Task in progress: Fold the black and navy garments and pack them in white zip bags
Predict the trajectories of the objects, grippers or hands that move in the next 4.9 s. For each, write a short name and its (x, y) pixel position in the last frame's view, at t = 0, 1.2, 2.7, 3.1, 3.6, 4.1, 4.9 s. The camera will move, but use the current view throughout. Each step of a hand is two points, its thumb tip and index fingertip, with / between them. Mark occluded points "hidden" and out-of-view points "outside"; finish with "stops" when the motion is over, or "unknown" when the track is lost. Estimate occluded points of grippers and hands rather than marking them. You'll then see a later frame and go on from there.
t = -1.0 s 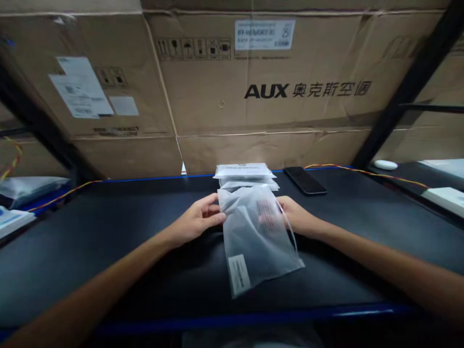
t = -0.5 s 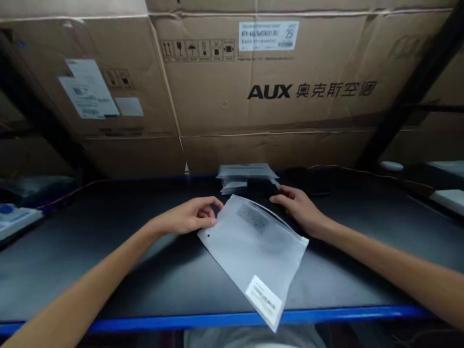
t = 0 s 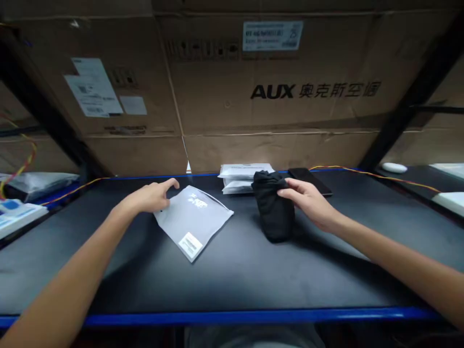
frosted white zip bag: (194, 220) (197, 186) stops
black garment: (274, 206) (256, 226) (237, 235) (234, 228) (244, 243) (240, 249) (244, 261)
left hand: (167, 203)/(178, 191) (230, 227)/(240, 204) (224, 231)/(220, 227) (202, 226)/(199, 216) (222, 230)/(227, 225) (207, 221)/(198, 220) (229, 255)/(238, 226)
right hand: (275, 191)/(271, 191) (266, 216)/(261, 205) (273, 250)/(267, 240) (288, 237)/(280, 247) (271, 250)/(274, 250) (293, 298)/(272, 245) (274, 268)/(255, 214)

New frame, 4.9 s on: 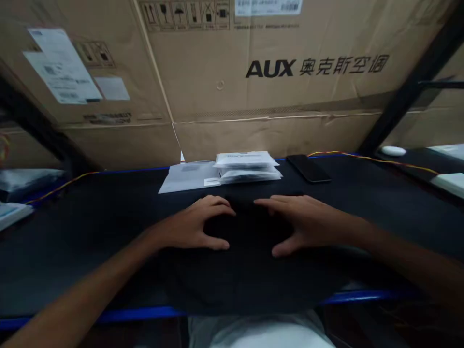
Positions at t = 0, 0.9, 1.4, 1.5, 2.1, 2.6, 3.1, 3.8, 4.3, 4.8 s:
black garment: (243, 251) (240, 252) (224, 277) stops
frosted white ROCKBROS zip bag: (246, 159) (246, 159) (243, 160) (241, 159) (243, 161) (241, 183) (242, 207) (253, 221) (251, 216) (253, 220)
left hand: (228, 246)/(236, 216) (217, 246)/(224, 202) (207, 248)/(223, 203) (209, 244)/(221, 200) (219, 222)/(220, 195) (226, 195)/(226, 178) (227, 208)/(217, 189) (232, 208)/(231, 191) (233, 206)/(228, 189) (235, 209)/(232, 191)
right hand: (273, 256)/(253, 203) (271, 185)/(268, 172) (270, 193)/(263, 168) (271, 197)/(262, 168) (274, 194)/(261, 167) (270, 239)/(242, 216) (273, 177)/(269, 176) (285, 168)/(282, 171) (286, 166)/(285, 168) (291, 169)/(294, 172)

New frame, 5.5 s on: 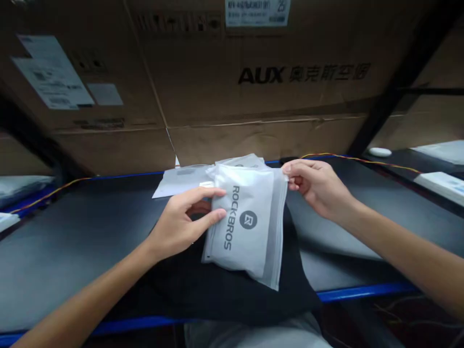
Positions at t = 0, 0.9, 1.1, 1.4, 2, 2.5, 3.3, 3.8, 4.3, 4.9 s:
frosted white ROCKBROS zip bag: (246, 224) (240, 225) (237, 224) (238, 217) (232, 216) (224, 212) (219, 208) (214, 213) (190, 192) (215, 213)
left hand: (227, 212)/(225, 195) (226, 211)/(225, 195) (225, 210)/(223, 195) (225, 209)/(223, 194) (222, 206)/(218, 193) (215, 197)/(208, 187) (210, 189)/(198, 181) (218, 194)/(217, 186) (189, 167)/(185, 166) (210, 188)/(211, 178)
right hand: (283, 172)/(285, 175) (273, 172)/(279, 172) (272, 174)/(277, 170) (274, 171)/(277, 173) (268, 176)/(269, 180) (262, 188)/(262, 196) (244, 217)/(247, 223) (251, 203)/(251, 207) (246, 223)/(250, 229) (258, 210)/(258, 208)

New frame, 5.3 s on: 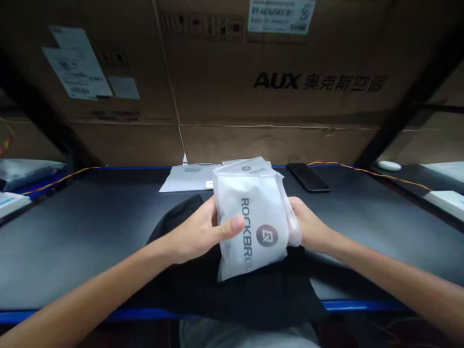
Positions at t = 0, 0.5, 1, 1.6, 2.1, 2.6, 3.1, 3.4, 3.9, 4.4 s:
frosted white ROCKBROS zip bag: (252, 222) (210, 175) (186, 174) (195, 177) (195, 178) (188, 180) stops
black garment: hidden (302, 159) (278, 204) (268, 218) (268, 215) (265, 247) (258, 224) (259, 223) (255, 234) (240, 238)
left hand: (244, 211)/(250, 197) (189, 165)/(187, 165) (176, 174)/(159, 159) (198, 183)/(204, 172) (200, 184)/(206, 175) (241, 231)/(253, 212) (243, 212)/(230, 186) (227, 212)/(227, 193) (220, 218)/(236, 206) (207, 238)/(185, 248)
right hand: (260, 234)/(258, 223) (304, 159)/(308, 155) (278, 189)/(274, 184) (268, 197)/(263, 190) (269, 197)/(261, 187) (260, 210)/(246, 206) (261, 245)/(250, 192) (268, 199)/(260, 183) (270, 223)/(255, 186) (275, 227)/(259, 204)

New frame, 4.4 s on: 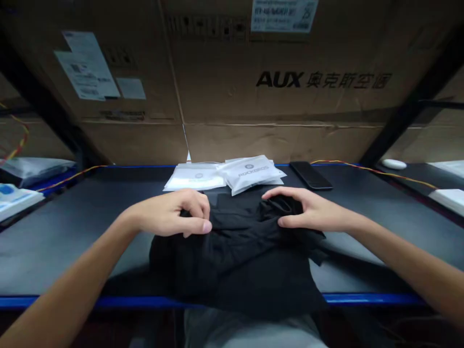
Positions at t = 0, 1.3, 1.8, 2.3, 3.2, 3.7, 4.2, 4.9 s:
black garment: (243, 232) (246, 237) (248, 236) (249, 237) (246, 242) (244, 249) (240, 250) (237, 249)
left hand: (211, 232)/(190, 241) (216, 206)/(225, 196) (223, 199)/(225, 193) (219, 199)/(222, 194) (216, 260)/(217, 241) (192, 250)/(197, 247) (191, 209)/(179, 211) (199, 196)/(193, 197)
right hand: (277, 223)/(261, 200) (277, 189)/(298, 201) (280, 194)/(284, 192) (281, 190)/(280, 193) (276, 249)/(271, 236) (278, 271)/(269, 256) (274, 259)/(268, 251) (283, 298)/(247, 247)

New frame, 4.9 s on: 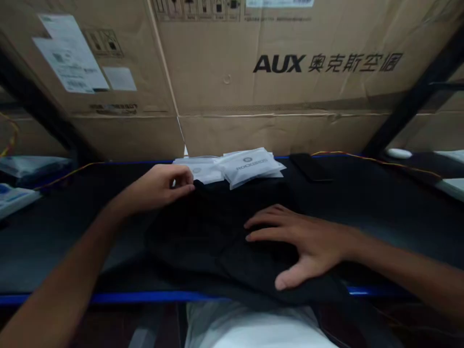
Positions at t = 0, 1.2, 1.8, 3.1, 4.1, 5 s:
black garment: (236, 244) (237, 244) (239, 248) (239, 257) stops
frosted white ROCKBROS zip bag: (249, 165) (249, 165) (243, 168) (238, 168) (244, 216) (238, 205)
left hand: (196, 191)/(190, 192) (203, 222)/(200, 212) (209, 214)/(224, 190) (229, 184)/(230, 175) (239, 207)/(236, 179) (234, 192)/(229, 176)
right hand: (281, 291)/(245, 242) (268, 190)/(263, 174) (262, 199)/(258, 163) (261, 235)/(235, 209) (284, 178)/(281, 184) (276, 183)/(281, 196)

